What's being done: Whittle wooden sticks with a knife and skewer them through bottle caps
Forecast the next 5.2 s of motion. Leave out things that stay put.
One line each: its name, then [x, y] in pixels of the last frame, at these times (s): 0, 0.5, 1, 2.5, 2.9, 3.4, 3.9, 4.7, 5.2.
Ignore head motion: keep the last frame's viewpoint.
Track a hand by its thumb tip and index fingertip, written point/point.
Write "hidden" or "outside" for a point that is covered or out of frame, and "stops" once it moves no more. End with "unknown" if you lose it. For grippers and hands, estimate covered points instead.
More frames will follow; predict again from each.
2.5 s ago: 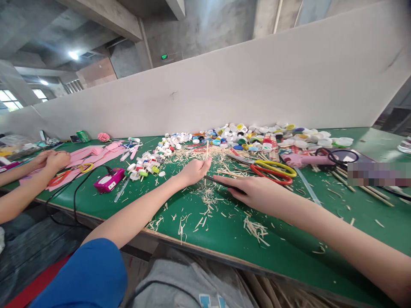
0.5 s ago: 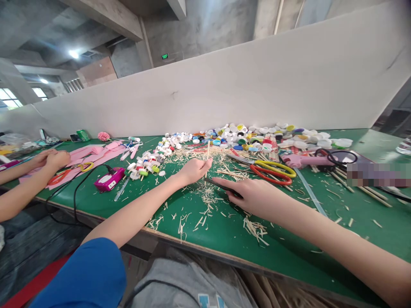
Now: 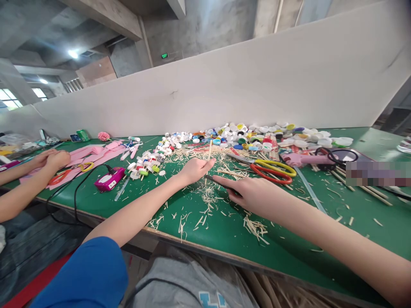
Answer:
left hand: [216, 160]/[198, 172] [214, 160]/[200, 173] [211, 158]/[198, 171] stops

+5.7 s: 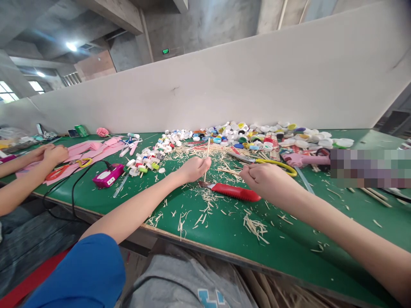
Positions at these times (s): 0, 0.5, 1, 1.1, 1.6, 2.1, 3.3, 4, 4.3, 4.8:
red utility knife: [231, 191] [231, 191] [229, 189] [230, 189] [230, 186] [231, 185] [230, 184] [230, 180] [232, 186] [233, 188]
right hand: [243, 171]/[257, 183] [239, 169]/[258, 185] [225, 191]/[221, 186] [226, 188]/[217, 182] [227, 183]/[214, 176] [224, 180]/[213, 175] [226, 182]/[214, 176] [229, 177]/[219, 172] [229, 182]/[219, 176] [229, 184]/[219, 179]

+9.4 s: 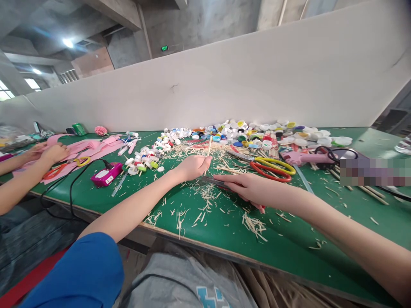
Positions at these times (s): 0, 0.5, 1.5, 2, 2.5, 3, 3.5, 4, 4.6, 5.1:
right hand: [227, 183]/[214, 178] [231, 180]/[217, 172] [228, 185]/[216, 180] [231, 183]/[214, 174] [229, 187]/[212, 177] [238, 188]/[211, 180] [237, 189]/[210, 182] [242, 192]/[207, 183] [231, 194]/[212, 193] [235, 191]/[213, 186]

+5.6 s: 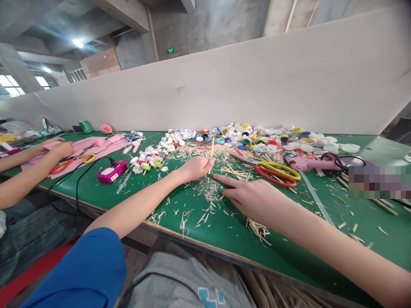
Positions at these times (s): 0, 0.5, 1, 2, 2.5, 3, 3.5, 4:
right hand: [239, 196]/[228, 197] [236, 197]/[229, 201] [236, 195]/[217, 190] [237, 199]/[224, 200] [236, 197]/[223, 195] [246, 198]/[220, 192] [236, 193]/[223, 195] [232, 194]/[223, 197]

